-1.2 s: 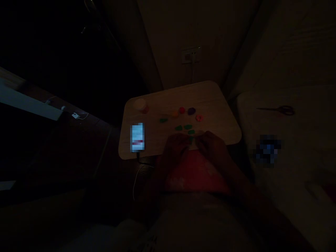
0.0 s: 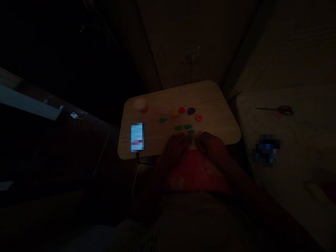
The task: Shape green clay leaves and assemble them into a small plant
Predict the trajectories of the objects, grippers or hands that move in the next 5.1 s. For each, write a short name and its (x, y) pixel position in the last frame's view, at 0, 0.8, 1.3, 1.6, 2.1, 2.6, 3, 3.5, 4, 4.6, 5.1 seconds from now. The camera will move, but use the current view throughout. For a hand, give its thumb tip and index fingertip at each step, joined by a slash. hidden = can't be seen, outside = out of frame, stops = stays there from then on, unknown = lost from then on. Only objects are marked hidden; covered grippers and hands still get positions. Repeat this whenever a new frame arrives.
left hand: (188, 149)/(193, 143) (188, 149)/(193, 144) (187, 149)/(192, 146) (187, 149)/(192, 146) (187, 150)/(192, 146) (187, 150)/(192, 147) (186, 150)/(192, 138) (186, 151)/(192, 142) (186, 151)/(192, 141) (182, 143)/(185, 136) (191, 142)/(190, 139)
right hand: (197, 141)/(196, 143) (198, 143)/(196, 145) (197, 144)/(195, 146) (198, 145)/(196, 147) (198, 146)/(195, 148) (197, 146)/(195, 149) (198, 147)/(195, 150) (198, 148)/(195, 150) (197, 148)/(194, 150) (205, 141)/(202, 140) (207, 138)/(203, 137)

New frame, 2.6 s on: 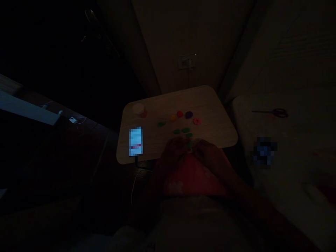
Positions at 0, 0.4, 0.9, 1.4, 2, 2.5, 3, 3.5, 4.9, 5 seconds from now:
teal plastic sculpting tool: hidden hidden hidden hidden (200, 145) (201, 142) (204, 141) (201, 134) stops
flat green clay leaf: (188, 144) (188, 144) (188, 144) (188, 143) (190, 143) (190, 143) (185, 140) (180, 137) stops
left hand: (186, 154)/(191, 150) (185, 154)/(191, 141) (185, 154)/(191, 145) (185, 154)/(191, 144) (181, 146)/(184, 139) (190, 145)/(189, 142) (184, 146)/(184, 142) (177, 140)/(178, 135) (161, 130)/(161, 124) (161, 127)/(161, 124)
right hand: (196, 149)/(194, 152) (197, 151)/(194, 153) (196, 151)/(194, 153) (196, 151)/(193, 153) (203, 144)/(200, 143) (205, 141)/(201, 140) (206, 140)/(203, 139) (203, 133)/(201, 132) stops

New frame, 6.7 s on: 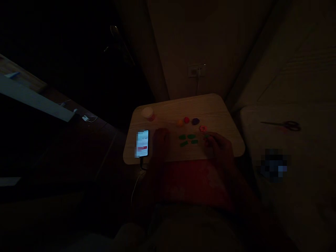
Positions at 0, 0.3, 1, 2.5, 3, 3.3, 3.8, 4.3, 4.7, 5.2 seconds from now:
teal plastic sculpting tool: (208, 138) (211, 140) (221, 147) stops
left hand: (167, 134)/(169, 133) (179, 139)/(180, 132) (194, 151)/(190, 153) unknown
right hand: (209, 136)/(205, 134) (198, 141)/(196, 141) (187, 151)/(188, 152) unknown

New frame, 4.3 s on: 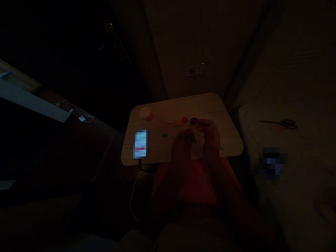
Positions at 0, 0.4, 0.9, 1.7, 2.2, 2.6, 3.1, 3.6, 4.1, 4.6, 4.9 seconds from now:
thin green clay stem: (191, 137) (191, 138) (197, 134) (213, 131) (224, 128) (206, 130) (191, 141) (189, 141) stops
left hand: (182, 129)/(188, 134) (174, 131)/(177, 129) (170, 136)/(169, 131) (189, 141)/(188, 147) (173, 138)/(173, 140) (168, 139)/(167, 131) (192, 134)/(192, 137) (188, 132)/(186, 136) (189, 133)/(185, 137) (193, 137)/(193, 134) (189, 136)/(191, 136)
right hand: (204, 126)/(197, 123) (189, 141)/(189, 142) (196, 137)/(196, 132) (189, 144)/(188, 144) (220, 129)/(218, 131) (207, 133)/(205, 135) (193, 144)/(192, 148) (192, 144)/(189, 143) (190, 146)/(186, 144) (191, 145)/(191, 147) (200, 138)/(199, 136)

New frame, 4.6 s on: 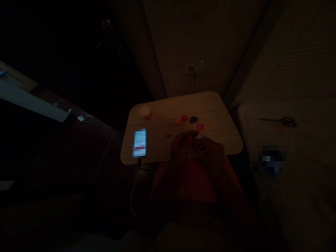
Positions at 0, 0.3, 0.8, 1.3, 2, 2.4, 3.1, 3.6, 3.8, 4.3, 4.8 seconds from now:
thin green clay stem: (188, 139) (187, 139) (192, 136) (189, 140) (143, 105) (145, 106) (141, 107) (140, 104) (140, 103) (140, 100) (193, 137)
left hand: (192, 136)/(193, 133) (189, 134)/(191, 135) (187, 136)/(190, 137) (193, 141)/(191, 141) (140, 107)/(136, 106) (144, 102)/(135, 107) (139, 108)/(142, 107) (146, 110)/(147, 111) (145, 111)/(146, 111) (144, 97)/(133, 96) (195, 132)/(188, 133)
right hand: (191, 144)/(191, 146) (200, 137)/(199, 135) (191, 141)/(193, 132) (193, 144)/(191, 146) (193, 143)/(190, 139) (193, 145)/(189, 144) (196, 145)/(192, 144) (200, 144)/(195, 144) (201, 144)/(196, 143) (200, 143)/(196, 142) (196, 135)/(191, 132)

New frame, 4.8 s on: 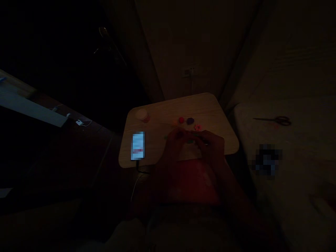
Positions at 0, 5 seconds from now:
right hand: (193, 136)/(188, 134) (165, 130)/(175, 104)

